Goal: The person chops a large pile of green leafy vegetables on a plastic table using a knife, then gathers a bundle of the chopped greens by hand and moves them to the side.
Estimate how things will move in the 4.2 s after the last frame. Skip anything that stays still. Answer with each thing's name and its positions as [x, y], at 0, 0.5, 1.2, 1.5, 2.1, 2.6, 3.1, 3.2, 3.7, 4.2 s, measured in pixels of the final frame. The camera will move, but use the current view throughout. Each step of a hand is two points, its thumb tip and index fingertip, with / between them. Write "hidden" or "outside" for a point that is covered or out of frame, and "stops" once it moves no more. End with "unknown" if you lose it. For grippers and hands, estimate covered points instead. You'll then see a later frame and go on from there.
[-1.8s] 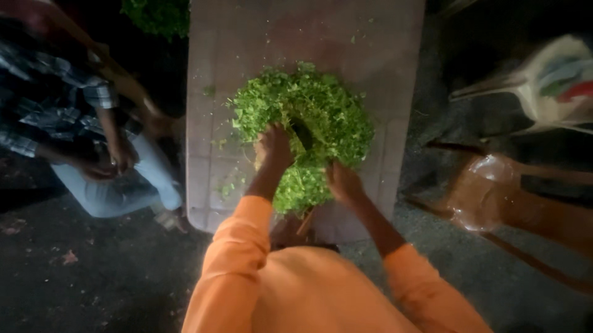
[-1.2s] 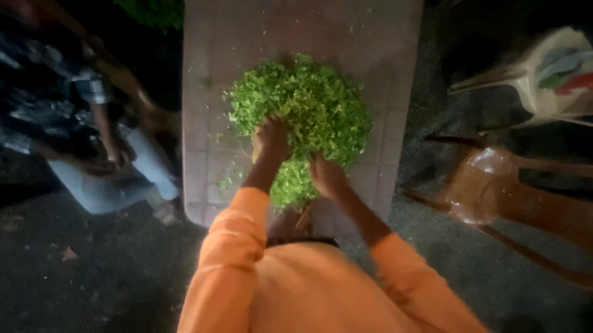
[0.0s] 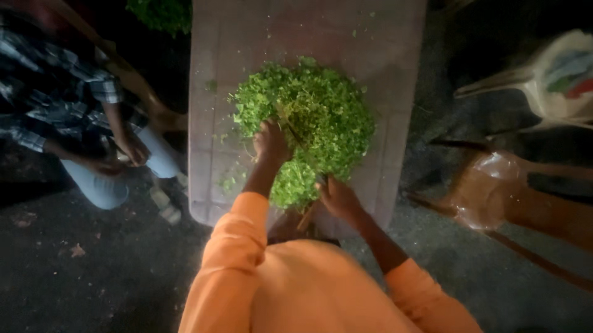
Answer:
long knife with black handle: [301, 148] [299, 152] [300, 141] [290, 129] [292, 133] [294, 139] [287, 131] [294, 144] [299, 139] [335, 149]
short bundle of coriander stems: [273, 142] [273, 143] [272, 143] [272, 141] [271, 142] [272, 143] [270, 140] [271, 143] [273, 146] [268, 157]
left hand: [290, 151]/[269, 119] [291, 147]/[279, 123] [292, 152]/[278, 121] [289, 151]/[277, 121] [287, 148]/[278, 124] [289, 151]/[277, 125] [290, 150]/[276, 121] [288, 150]/[277, 121] [291, 159]/[276, 120] [282, 166]/[258, 144]
right hand: [318, 183]/[324, 174] [317, 181]/[319, 174] [319, 180]/[323, 176] [308, 166]/[312, 161] [308, 162]/[312, 162] [315, 175]/[321, 175] [306, 168]/[312, 164] [314, 178]/[318, 173] [312, 167]/[315, 161] [338, 188]/[344, 186]

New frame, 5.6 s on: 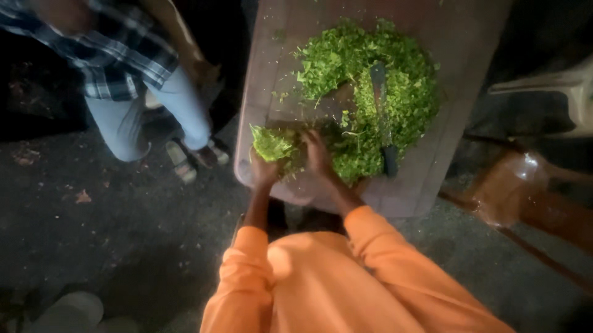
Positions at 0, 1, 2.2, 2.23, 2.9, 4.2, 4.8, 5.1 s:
short bundle of coriander stems: [272, 146] [277, 145] [205, 167] [200, 167] outside outside hidden hidden
left hand: [286, 155]/[256, 140] [291, 156]/[264, 140] [230, 172]/[203, 157] [223, 173]/[192, 159] [11, 263]/outside outside [199, 179]/[200, 171] [234, 169]/[225, 146]
right hand: [307, 144]/[299, 128] [310, 138]/[311, 127] [231, 158]/[220, 156] [223, 158]/[212, 157] [42, 226]/[31, 225] outside [212, 209]/[216, 198] [238, 203]/[248, 186]

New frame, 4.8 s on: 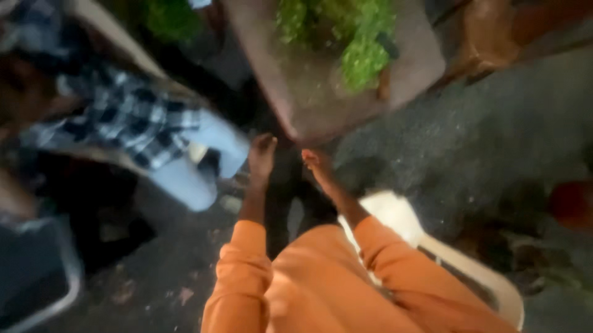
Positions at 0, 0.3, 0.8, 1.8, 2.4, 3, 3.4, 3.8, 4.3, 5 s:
leafy coriander bunch with roots: [171, 17] [171, 17] [171, 17] outside outside outside outside outside outside outside
thin white string: hidden hidden hidden hidden hidden hidden hidden hidden [259, 26] [251, 1]
left hand: [275, 138]/[272, 133] [295, 125]/[277, 111] [245, 83]/[234, 82] [143, 2]/[134, 11] [176, 6]/[180, 20] [228, 31]/[224, 21] [315, 51]/[310, 1] [290, 19]/outside [242, 12]/[244, 13] [231, 6]/[237, 18]
right hand: [301, 150]/[298, 145] [318, 116]/[317, 101] [266, 92]/[264, 85] [240, 40]/[240, 26] [246, 53]/[247, 28] [318, 47]/[326, 24] [355, 42]/[365, 24] [362, 27]/[373, 10] outside outside

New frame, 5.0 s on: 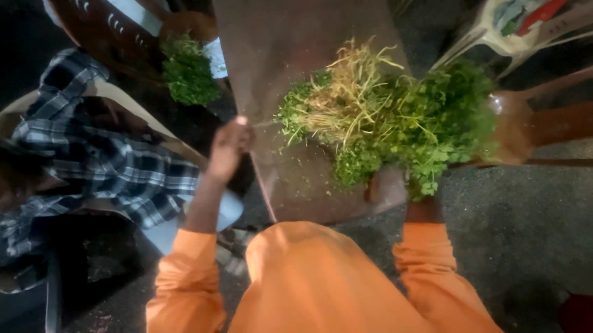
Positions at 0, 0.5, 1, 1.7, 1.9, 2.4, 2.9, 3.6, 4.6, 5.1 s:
long knife with black handle: hidden hidden hidden hidden hidden hidden hidden [353, 137] [373, 154] [393, 176]
leafy coriander bunch with roots: [398, 116] [391, 118] [380, 135] [347, 145] [313, 146] [311, 151] [316, 146] [281, 152] [275, 181] [302, 205]
thin white string: [266, 123] [216, 127] [165, 214] [103, 320] outside [203, 190] hidden hidden hidden hidden
left hand: [245, 126]/[249, 135] [135, 123]/[124, 149] unknown
right hand: [406, 120]/[418, 107] [409, 124]/[420, 112] [403, 132]/[414, 122] [368, 141]/[377, 130] [337, 141]/[346, 128] [323, 143]/[332, 128] [328, 139]/[337, 125] [284, 171]/[290, 151] [397, 185]/[402, 175] [416, 196]/[420, 187]

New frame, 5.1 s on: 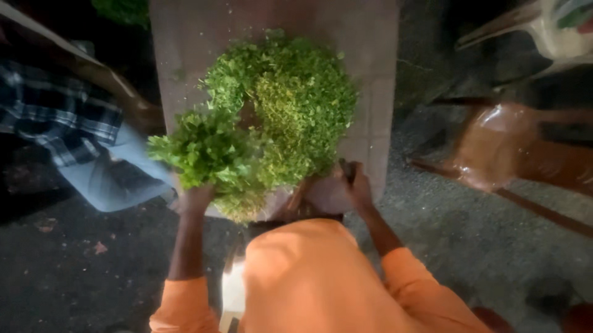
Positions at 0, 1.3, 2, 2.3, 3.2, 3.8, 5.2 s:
long knife with black handle: [322, 148] [311, 99] [318, 86] [323, 59] stops
leafy coriander bunch with roots: [208, 159] [245, 121] [249, 116] [252, 117] [244, 129] [248, 127] [267, 122]
left hand: [212, 176]/[202, 158] [277, 109]/[265, 93] [279, 104]/[271, 82] [278, 102]/[274, 85] [262, 150]/[227, 109] [284, 125]/[256, 75] [284, 108]/[275, 73]
right hand: [339, 174]/[348, 165] [325, 123]/[333, 119] [331, 117]/[334, 107] [332, 106]/[343, 87] [274, 85]/[274, 86] [280, 79]/[290, 89] [296, 106]/[298, 106]

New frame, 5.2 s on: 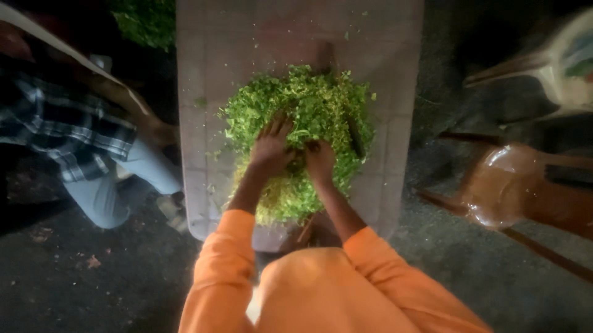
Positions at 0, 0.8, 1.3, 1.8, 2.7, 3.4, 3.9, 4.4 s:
long knife with black handle: [347, 113] [347, 113] [347, 113] [352, 89] [326, 145] [320, 132] [316, 136] [310, 132]
left hand: [298, 150]/[290, 116] [287, 147]/[283, 126] [293, 149]/[299, 125] [299, 147]/[303, 122] [300, 148]/[306, 125] [301, 151]/[305, 124] [302, 144]/[306, 118] [296, 135]/[303, 118]
right hand: [306, 145]/[308, 144] [297, 116]/[294, 108] [340, 114]/[345, 108] [353, 134]/[364, 129] [338, 166]/[344, 154] [339, 165]/[336, 156] [332, 164]/[334, 157] [320, 149]/[324, 141]

